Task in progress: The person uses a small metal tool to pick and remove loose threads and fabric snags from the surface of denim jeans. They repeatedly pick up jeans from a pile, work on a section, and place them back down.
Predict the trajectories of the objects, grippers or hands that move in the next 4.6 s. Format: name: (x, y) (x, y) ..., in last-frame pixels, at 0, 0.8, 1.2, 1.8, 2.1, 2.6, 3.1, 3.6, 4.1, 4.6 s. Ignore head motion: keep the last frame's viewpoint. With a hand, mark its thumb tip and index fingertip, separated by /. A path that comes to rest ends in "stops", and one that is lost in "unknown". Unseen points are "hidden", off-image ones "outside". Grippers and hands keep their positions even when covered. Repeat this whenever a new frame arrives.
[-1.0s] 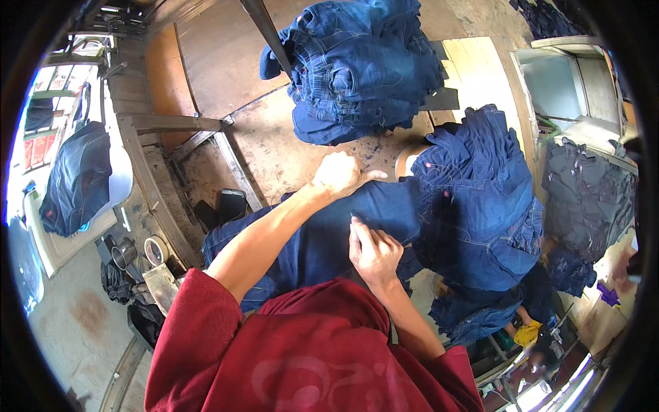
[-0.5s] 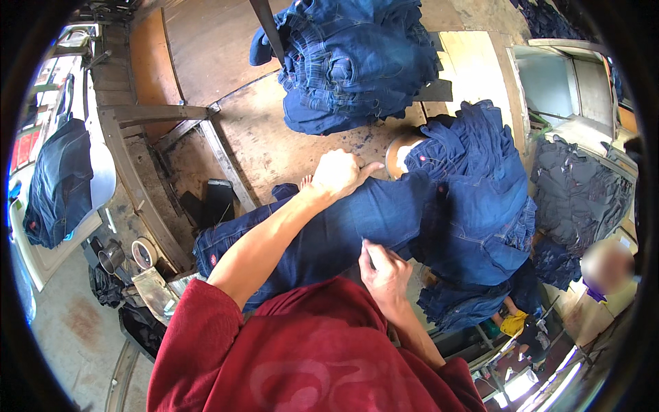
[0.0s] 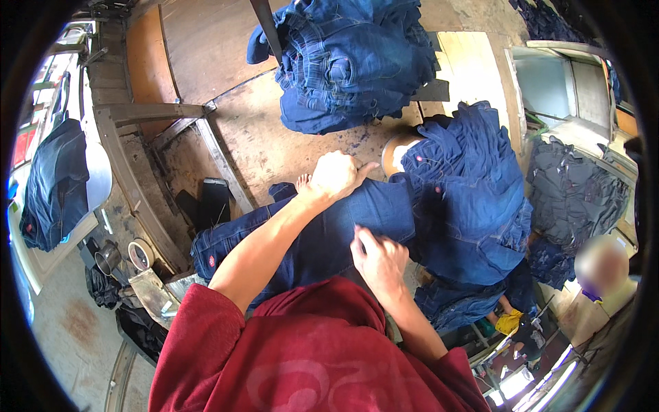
dark blue denim jeans: (313, 237) (313, 236) (314, 237) (314, 238) (315, 239) (311, 245) (306, 236) (300, 239) (299, 235) (302, 234)
small metal picking tool: (356, 227) (358, 215) (361, 215) (359, 211) (359, 210) (405, 200) (435, 193) (279, 240) (280, 233) (284, 233)
left hand: (376, 167)/(346, 176) (376, 166)/(346, 176) (375, 167)/(348, 175) (376, 165)/(349, 176) (374, 165)/(348, 173) (271, 214)/(264, 212) (282, 240)/(249, 209) (283, 222)/(274, 214) (285, 218)/(277, 207) (286, 217)/(273, 209)
right hand: (357, 238)/(360, 230) (359, 225)/(359, 222) (357, 223)/(360, 223) (361, 221)/(364, 223) (359, 219)/(362, 219) (418, 219)/(416, 240) (428, 190)/(428, 198) (284, 251)/(281, 244) (282, 243)/(282, 241) (286, 244)/(286, 241)

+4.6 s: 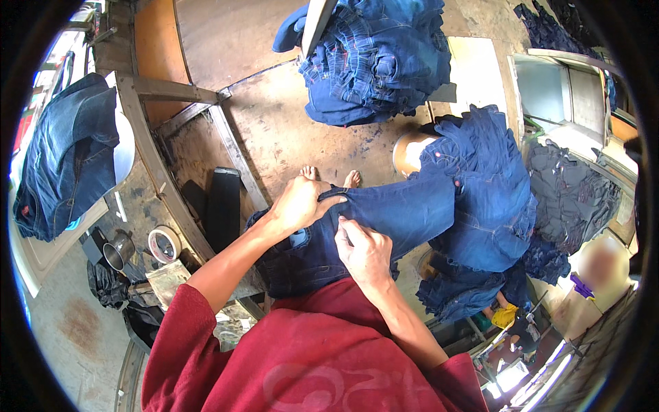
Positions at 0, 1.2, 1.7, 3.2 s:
small metal picking tool: (341, 217) (347, 218) (347, 226) (351, 228)

